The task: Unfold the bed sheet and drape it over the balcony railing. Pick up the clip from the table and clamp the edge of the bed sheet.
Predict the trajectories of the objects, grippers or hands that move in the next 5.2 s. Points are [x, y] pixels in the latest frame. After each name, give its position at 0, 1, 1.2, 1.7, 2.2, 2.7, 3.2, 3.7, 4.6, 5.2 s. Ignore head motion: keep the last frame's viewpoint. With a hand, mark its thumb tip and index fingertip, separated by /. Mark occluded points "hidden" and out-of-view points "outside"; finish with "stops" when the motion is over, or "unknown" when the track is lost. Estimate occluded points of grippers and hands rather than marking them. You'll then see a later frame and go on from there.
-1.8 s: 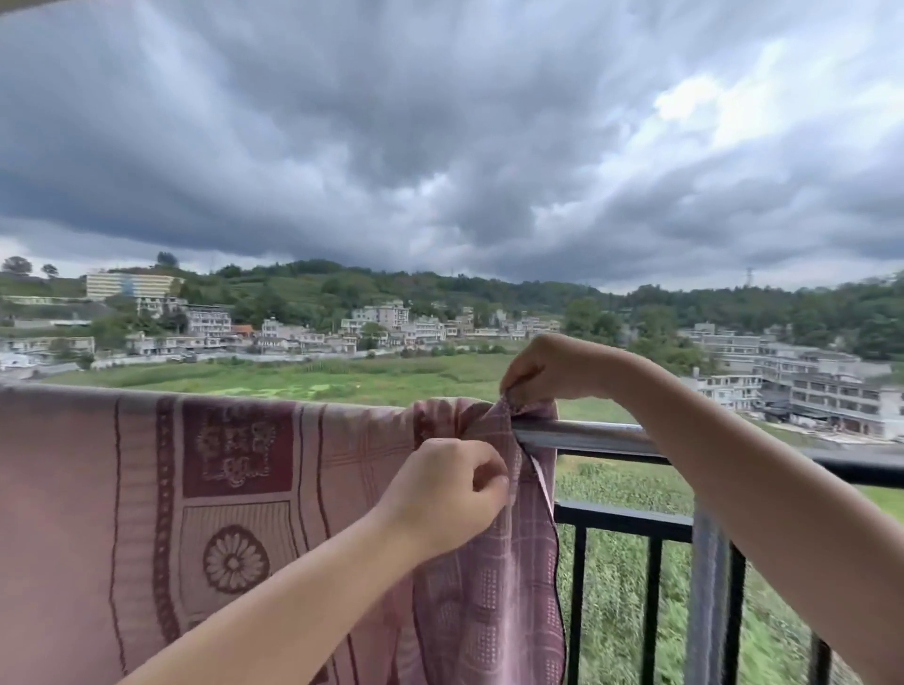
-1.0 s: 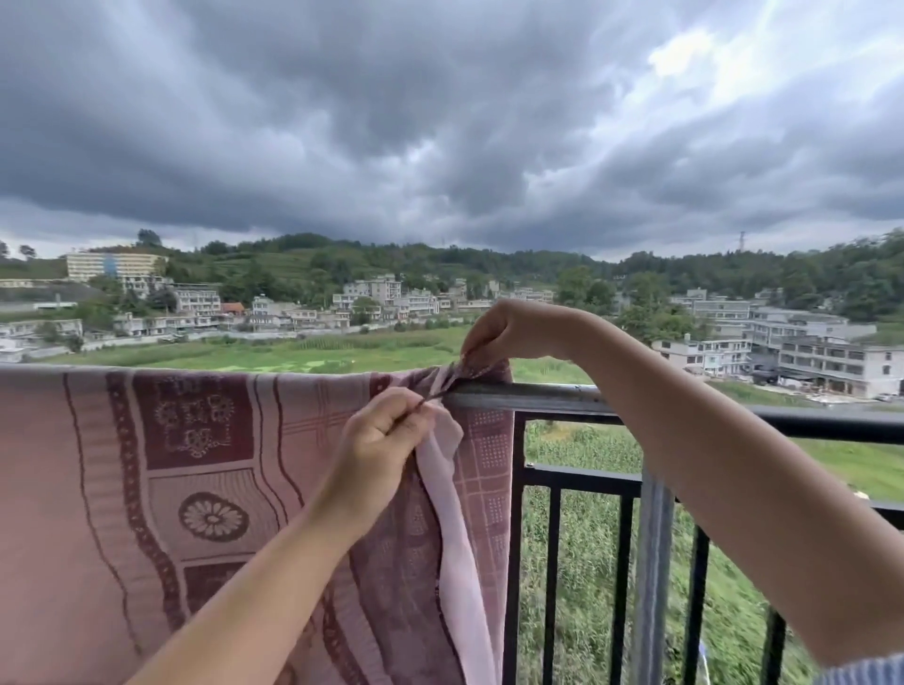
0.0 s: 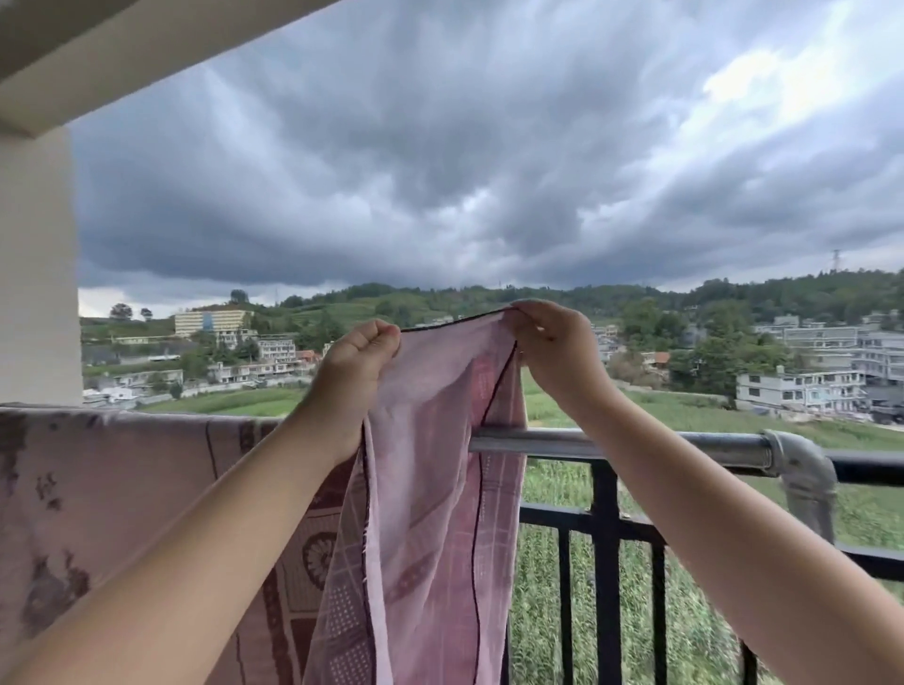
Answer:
pink patterned bed sheet: [282, 530] [496, 587] [566, 673] outside [648, 682] [639, 648] outside stops
left hand: [400, 326]/[403, 341] [682, 509]/[733, 517] [767, 607]/[853, 642] outside/[746, 678] [797, 504]/[766, 430] [724, 472]/[726, 425] outside unknown
right hand: [511, 310]/[494, 309] [721, 359]/[689, 349] [806, 389]/[772, 360] [817, 474]/[782, 435] outside [845, 449]/[832, 439] outside unknown

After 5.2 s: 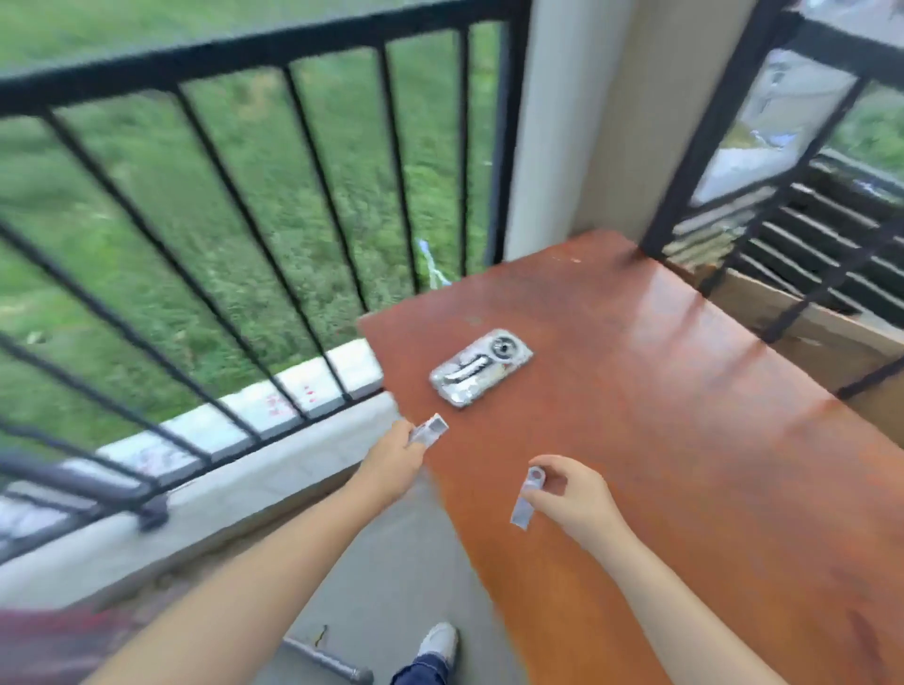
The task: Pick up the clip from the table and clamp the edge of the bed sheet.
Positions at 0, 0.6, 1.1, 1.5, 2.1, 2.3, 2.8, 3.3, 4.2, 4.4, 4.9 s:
pale plastic clip: [528, 499] outside outside outside outside outside outside outside outside outside outside
pale plastic clip: [428, 431] outside hidden hidden hidden hidden hidden hidden hidden hidden hidden
left hand: [422, 431]/[417, 446] outside unknown
right hand: [529, 490]/[523, 468] outside outside outside outside outside outside outside outside outside outside

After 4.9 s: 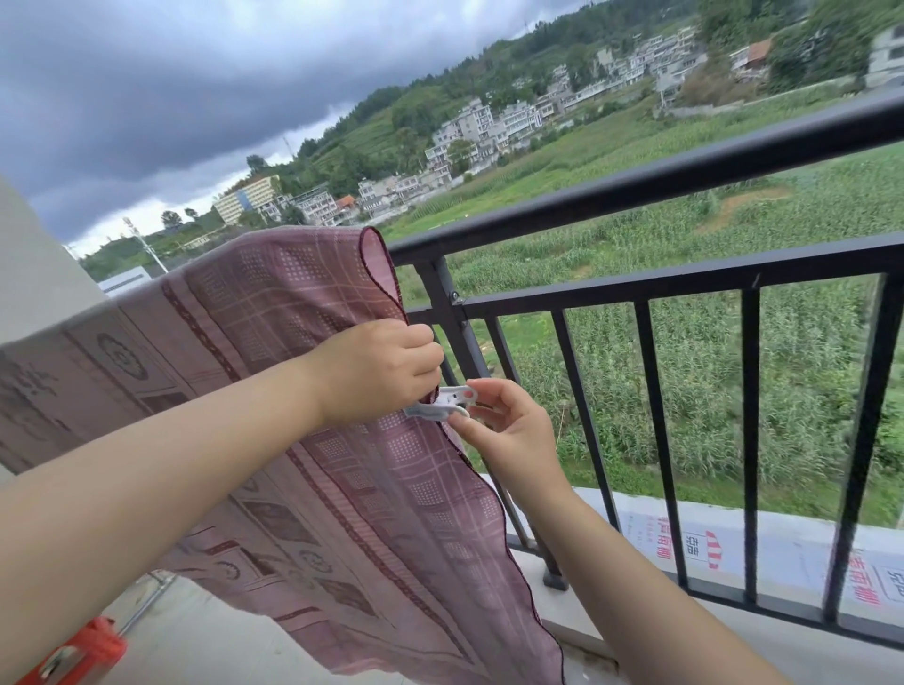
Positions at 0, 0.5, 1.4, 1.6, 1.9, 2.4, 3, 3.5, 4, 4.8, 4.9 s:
pink patterned bed sheet: [275, 459] [243, 441] [333, 458] [333, 458] [354, 486] [367, 505] [373, 506] [373, 509] [375, 503] hidden hidden
pale plastic clip: hidden hidden outside outside [601, 680] [597, 646] [545, 610] [551, 607] [542, 612] hidden hidden
left hand: [423, 363]/[407, 384] [379, 438]/[416, 432] [508, 669]/[532, 651] [532, 607]/[562, 569] [512, 577]/[517, 552] [504, 571]/[506, 581] [522, 589]/[523, 593] [538, 586]/[532, 583] [540, 593]/[533, 592] unknown
right hand: [441, 414]/[458, 389] [520, 468]/[515, 452] outside outside outside [603, 658]/[612, 647] [553, 622]/[569, 636] [563, 616]/[576, 631] [546, 624]/[551, 599] unknown

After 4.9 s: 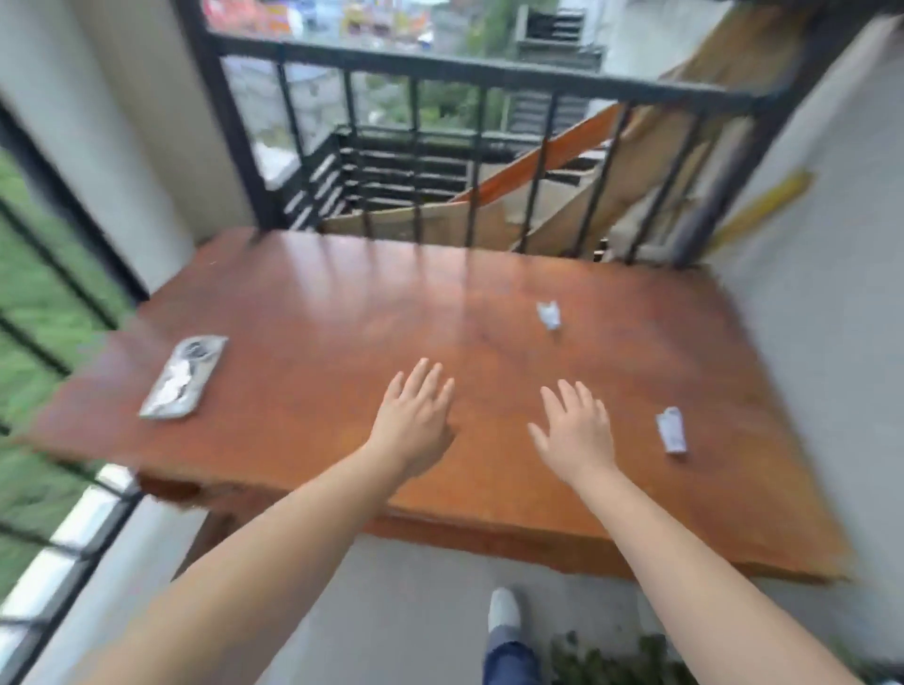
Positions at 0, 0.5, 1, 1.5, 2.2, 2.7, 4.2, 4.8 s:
pale plastic clip: [548, 315] [548, 315] [548, 325] [525, 343] outside hidden hidden hidden
pale plastic clip: [671, 429] [671, 429] [642, 424] [592, 392] outside hidden hidden hidden
left hand: [459, 417]/[451, 365] [575, 355]/[578, 325] [537, 315]/[554, 307] [521, 344]/[509, 346] outside unknown
right hand: [531, 416]/[545, 378] [648, 414]/[672, 404] [632, 405]/[631, 400] [612, 380]/[605, 386] outside unknown

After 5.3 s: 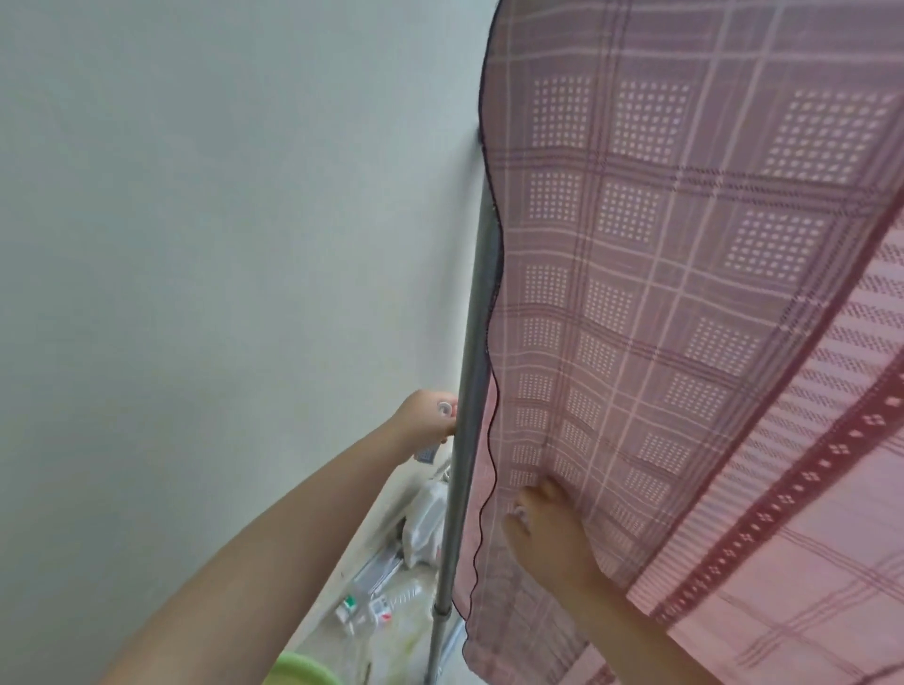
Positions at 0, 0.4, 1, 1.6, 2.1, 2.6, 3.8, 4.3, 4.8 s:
pink patterned bed sheet: [706, 339] [787, 397] [801, 440] [813, 425] [806, 425] [850, 465] [804, 453] [807, 458] [831, 434]
pale plastic clip: [439, 424] [450, 415] [418, 438] [399, 440] [398, 442] [399, 441] [422, 454] [424, 455] [426, 462]
pale plastic clip: [520, 514] [507, 507] [473, 481] [489, 493] [485, 492] [510, 549] [477, 496] [485, 501] [473, 418]
left hand: [465, 422]/[461, 430] [465, 427]/[475, 432] [444, 433]/[431, 446] [425, 438]/[419, 450] [435, 441]/[427, 444] [439, 444]/[427, 450] [456, 459]/[457, 458] [447, 454]/[445, 467] [439, 455]/[454, 441]
right hand: [513, 511]/[517, 532] [482, 479]/[516, 488] [451, 446]/[488, 444] [470, 429]/[481, 444] [459, 429]/[459, 434] [470, 474]/[458, 485] [461, 428]/[463, 448] [471, 435]/[461, 436] [492, 414]/[463, 390]

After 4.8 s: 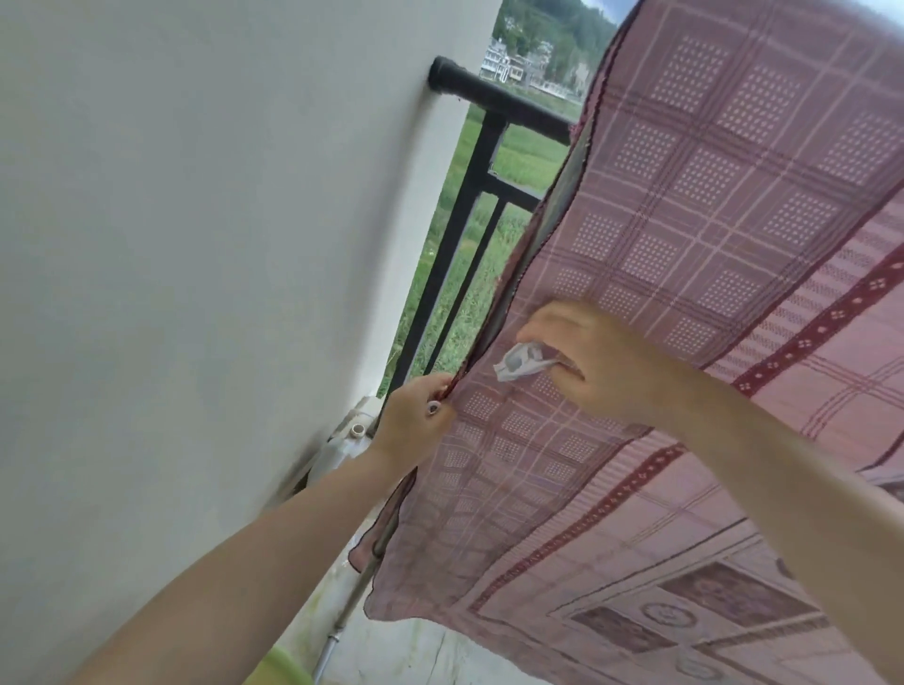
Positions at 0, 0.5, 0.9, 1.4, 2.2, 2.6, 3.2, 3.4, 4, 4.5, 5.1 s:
pink patterned bed sheet: [685, 381] [670, 381] [645, 391] [662, 371] [668, 374] [670, 379] [662, 387] [655, 392] [654, 390] [655, 381] [638, 426]
pale plastic clip: [432, 408] [430, 398] [433, 398] [431, 397] [445, 407] [439, 401] [435, 403] [434, 399] [432, 400] [434, 402] [385, 471]
pale plastic clip: [524, 362] [480, 361] [464, 361] [475, 339] [473, 358] [471, 362] [444, 363] [450, 357] [460, 367] [447, 365] [451, 369]
left hand: [447, 400]/[459, 388] [441, 387]/[450, 398] [444, 387]/[450, 398] [443, 389]/[452, 402] [463, 378]/[457, 394] [453, 370]/[453, 390] [445, 373]/[447, 393] [446, 373]/[449, 396] [449, 373]/[449, 392] [446, 377]/[450, 381] [369, 442]/[374, 435]
right hand: [546, 357]/[512, 336] [471, 333]/[469, 351] [428, 332]/[426, 342] [453, 308]/[448, 316] [478, 330]/[464, 353] [460, 337]/[461, 343] [435, 328]/[446, 337] [443, 337]/[427, 340] [441, 356]/[432, 350] [430, 361]/[403, 345] [465, 426]/[458, 413]

